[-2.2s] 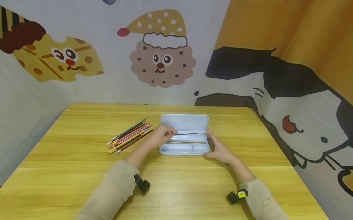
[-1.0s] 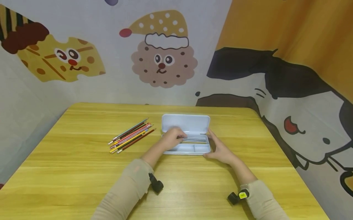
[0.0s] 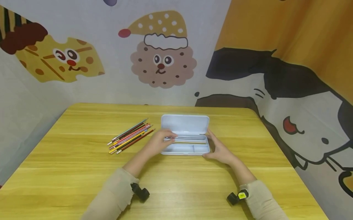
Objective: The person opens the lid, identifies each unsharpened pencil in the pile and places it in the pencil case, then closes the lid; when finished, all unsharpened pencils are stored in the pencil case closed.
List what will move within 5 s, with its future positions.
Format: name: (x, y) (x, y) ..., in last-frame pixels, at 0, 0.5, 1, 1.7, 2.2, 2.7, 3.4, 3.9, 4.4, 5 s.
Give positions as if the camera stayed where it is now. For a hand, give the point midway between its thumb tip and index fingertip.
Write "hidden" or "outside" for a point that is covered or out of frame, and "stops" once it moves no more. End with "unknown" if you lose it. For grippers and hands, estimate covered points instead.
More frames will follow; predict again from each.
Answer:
yellow pencil with blue tip: (129, 141) (129, 141) (129, 141) (129, 141) (130, 141) (131, 142) (133, 136) (152, 138) (169, 136) (179, 136)
left hand: (177, 139) (157, 140) (137, 141) (121, 144) (122, 147) (123, 148) (125, 143) (142, 142) (158, 139) (170, 137)

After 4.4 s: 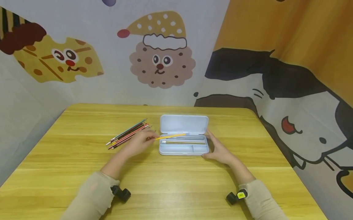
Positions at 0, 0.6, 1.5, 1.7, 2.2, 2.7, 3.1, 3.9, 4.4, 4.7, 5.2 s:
yellow pencil with blue tip: (168, 136) (178, 136) (182, 139) stops
left hand: (157, 140) (169, 137) (176, 139) (176, 139) (175, 140) (158, 139) (141, 138) (119, 139) (120, 142) stops

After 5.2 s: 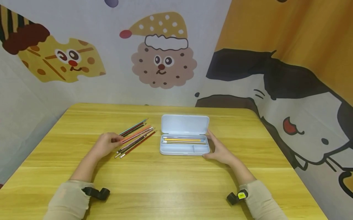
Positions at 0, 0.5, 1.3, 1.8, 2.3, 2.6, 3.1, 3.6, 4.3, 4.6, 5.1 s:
neon orange pencil: (133, 136) (137, 136) (163, 139) (176, 139) (182, 139) (184, 139) (184, 141) stops
left hand: (123, 142) (128, 141) (151, 142) (164, 141) (171, 140) (174, 140) (176, 141) (176, 141) (161, 141) (148, 140) (129, 140)

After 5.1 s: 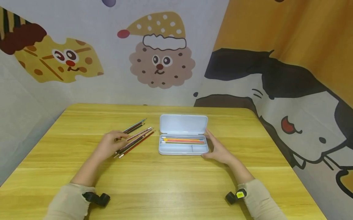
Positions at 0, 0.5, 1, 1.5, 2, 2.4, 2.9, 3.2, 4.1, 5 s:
pink patterned pencil: (132, 137) (131, 138) (132, 138) (134, 137) (139, 135) (146, 136) (161, 136) (174, 137) (184, 140) (183, 141)
left hand: (128, 140) (123, 143) (124, 144) (123, 144) (126, 141) (136, 140) (149, 140) (159, 139) (175, 141) (171, 141)

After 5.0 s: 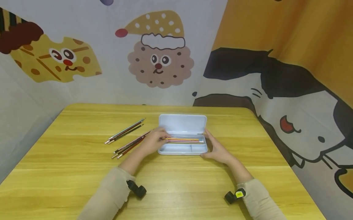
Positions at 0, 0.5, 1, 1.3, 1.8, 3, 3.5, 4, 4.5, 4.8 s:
light blue pencil case: (183, 135) (183, 135) (183, 135) (183, 135) (183, 135) (183, 135) (183, 135) (183, 138) (184, 143) (184, 143)
left hand: (170, 140) (150, 140) (130, 141) (124, 142) (115, 141) (133, 125) (156, 114) (164, 121) (172, 138) (174, 144)

